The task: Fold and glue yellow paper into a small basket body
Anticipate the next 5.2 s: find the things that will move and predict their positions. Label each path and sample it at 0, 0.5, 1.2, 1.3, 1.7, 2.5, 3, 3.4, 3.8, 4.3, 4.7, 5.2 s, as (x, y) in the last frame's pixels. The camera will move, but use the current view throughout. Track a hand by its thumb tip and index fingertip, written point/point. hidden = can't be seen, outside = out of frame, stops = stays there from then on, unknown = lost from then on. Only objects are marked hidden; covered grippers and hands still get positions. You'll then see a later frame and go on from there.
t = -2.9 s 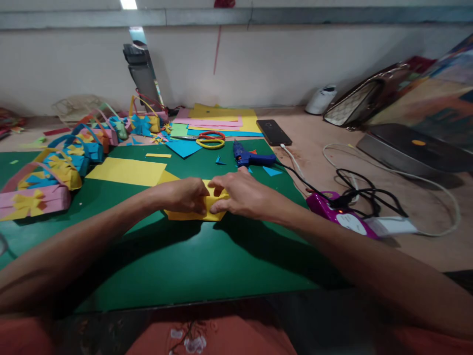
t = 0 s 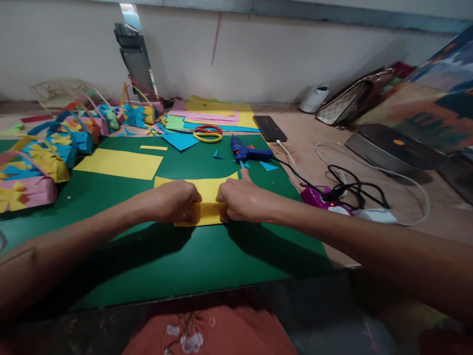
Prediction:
creased yellow paper: (207, 200) (205, 200) (191, 201) (190, 201) (188, 204) (196, 202) (199, 200) (188, 206) (207, 200) (207, 182) (198, 184) (199, 185)
left hand: (188, 213)/(187, 218) (188, 216)/(187, 216) (179, 196)/(189, 196) (176, 194)/(190, 193) (177, 194)/(192, 193) (187, 194)/(188, 195) (186, 193)/(189, 195) (184, 193)/(187, 193) (197, 208)/(196, 199) (197, 205)/(194, 207) (197, 211)/(201, 211) (202, 213)/(203, 219)
right hand: (227, 217)/(228, 215) (223, 222)/(221, 217) (190, 226)/(197, 200) (186, 226)/(194, 200) (181, 226)/(189, 202) (209, 225)/(204, 189) (220, 222)/(212, 192) (189, 225)/(190, 187) (227, 224)/(217, 195) (233, 200)/(224, 191) (230, 201)/(220, 206) (226, 210)/(217, 211)

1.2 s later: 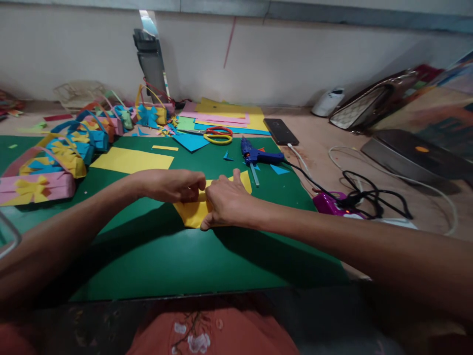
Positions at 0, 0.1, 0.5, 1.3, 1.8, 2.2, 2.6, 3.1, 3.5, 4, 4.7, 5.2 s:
creased yellow paper: (201, 202) (199, 202) (198, 205) (205, 203) (209, 201) (198, 207) (217, 202) (218, 184) (209, 185) (210, 186) (209, 185) (211, 181)
left hand: (190, 196)/(199, 197) (187, 194)/(201, 194) (188, 194)/(203, 194) (198, 195)/(199, 196) (197, 193)/(199, 196) (194, 194)/(197, 193) (207, 209)/(205, 200) (207, 206)/(205, 208) (207, 212)/(210, 213) (212, 214)/(212, 221) (207, 217)/(207, 224) (200, 213)/(203, 218)
right hand: (200, 227)/(207, 201) (196, 226)/(204, 201) (191, 227)/(199, 203) (218, 227)/(214, 191) (229, 224)/(222, 193) (198, 226)/(200, 188) (236, 227)/(227, 197) (244, 203)/(235, 194) (240, 203)/(229, 208) (236, 213)/(227, 213) (236, 214)/(230, 224) (237, 214)/(235, 226)

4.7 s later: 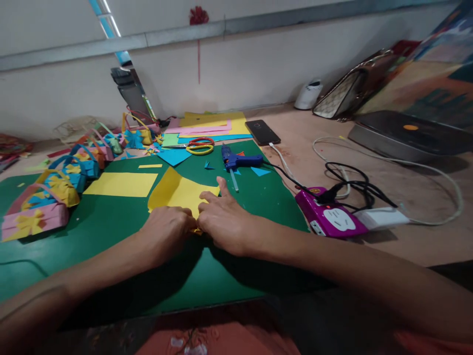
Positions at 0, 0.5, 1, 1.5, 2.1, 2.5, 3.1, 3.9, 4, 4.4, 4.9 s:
left hand: (185, 228)/(189, 235) (176, 225)/(182, 230) (182, 224)/(184, 231) (181, 224)/(186, 231) (179, 225)/(183, 232) (189, 229)/(186, 235) (194, 229)/(187, 236) (195, 227)/(189, 237) (196, 229)/(185, 238) (184, 225)/(176, 234) (184, 223)/(181, 232)
right hand: (210, 222)/(207, 233) (210, 222)/(209, 234) (210, 221)/(207, 233) (210, 222)/(207, 234) (207, 225)/(205, 234) (208, 225)/(207, 235) (218, 225)/(211, 237) (204, 231)/(207, 235) (200, 232)/(206, 236) (200, 225)/(205, 234) (201, 220)/(206, 230)

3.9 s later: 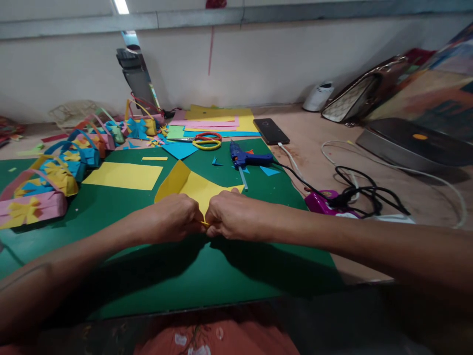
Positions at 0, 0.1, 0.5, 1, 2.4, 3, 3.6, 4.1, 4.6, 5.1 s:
creased yellow paper: (197, 190) (196, 190) (196, 188) (195, 187) (208, 180) (207, 170) (174, 157) (174, 181) (176, 190) (179, 191)
left hand: (205, 226)/(198, 236) (207, 227)/(193, 236) (193, 223)/(186, 231) (194, 220)/(191, 230) (203, 187)/(214, 179) (213, 201)/(218, 193) (200, 191)/(203, 197) (200, 210)/(196, 211) (207, 219)/(201, 215) (205, 216)/(198, 217)
right hand: (216, 230)/(218, 235) (211, 231)/(217, 235) (212, 224)/(217, 233) (214, 219)/(219, 230) (227, 191)/(227, 189) (227, 196)/(226, 200) (216, 206)/(221, 211) (212, 253)/(219, 248) (215, 238)/(211, 236) (211, 240)/(211, 236)

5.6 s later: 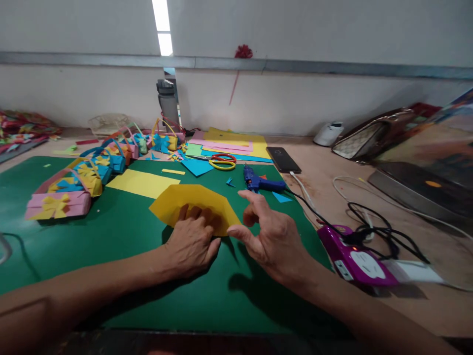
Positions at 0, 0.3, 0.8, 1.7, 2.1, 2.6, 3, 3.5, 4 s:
creased yellow paper: (195, 207) (193, 208) (191, 210) (190, 212) (190, 210) (194, 211) (196, 212) (210, 207) (216, 206)
left hand: (221, 238)/(216, 229) (221, 239)/(215, 228) (220, 243)/(215, 232) (217, 257)/(221, 234) (228, 244)/(216, 226) (227, 255)/(216, 237) (229, 269)/(223, 235) (246, 259)/(240, 234) (231, 245)/(235, 232)
right hand: (230, 228)/(239, 199) (214, 207)/(223, 194) (223, 200)/(226, 207) (224, 202)/(225, 207) (225, 201)/(225, 206) (227, 197)/(227, 202) (227, 196)/(228, 199) (253, 198)/(246, 198) (245, 236)/(238, 232)

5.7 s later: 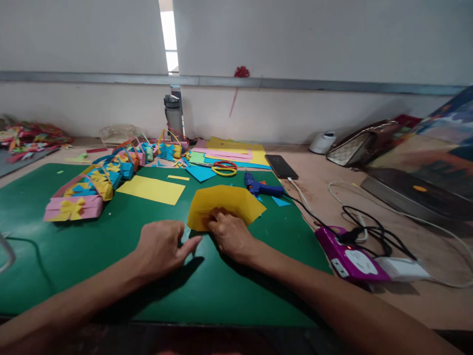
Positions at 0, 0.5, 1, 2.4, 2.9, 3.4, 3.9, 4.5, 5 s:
creased yellow paper: (224, 207) (225, 209) (227, 211) (221, 200) (214, 209) (213, 212) (246, 199) (232, 212) (234, 211)
left hand: (199, 236)/(180, 245) (193, 219)/(183, 235) (191, 220)/(183, 234) (198, 215)/(188, 233) (189, 199)/(194, 213) (203, 223)/(194, 231) (204, 217)/(205, 208) (202, 216)/(195, 226) (198, 218)/(194, 228)
right hand: (212, 230)/(206, 227) (211, 227)/(208, 227) (212, 227)/(205, 223) (201, 230)/(199, 225) (213, 206)/(210, 220) (213, 218)/(203, 225) (218, 223)/(211, 221) (200, 236)/(210, 233) (200, 235)/(206, 226)

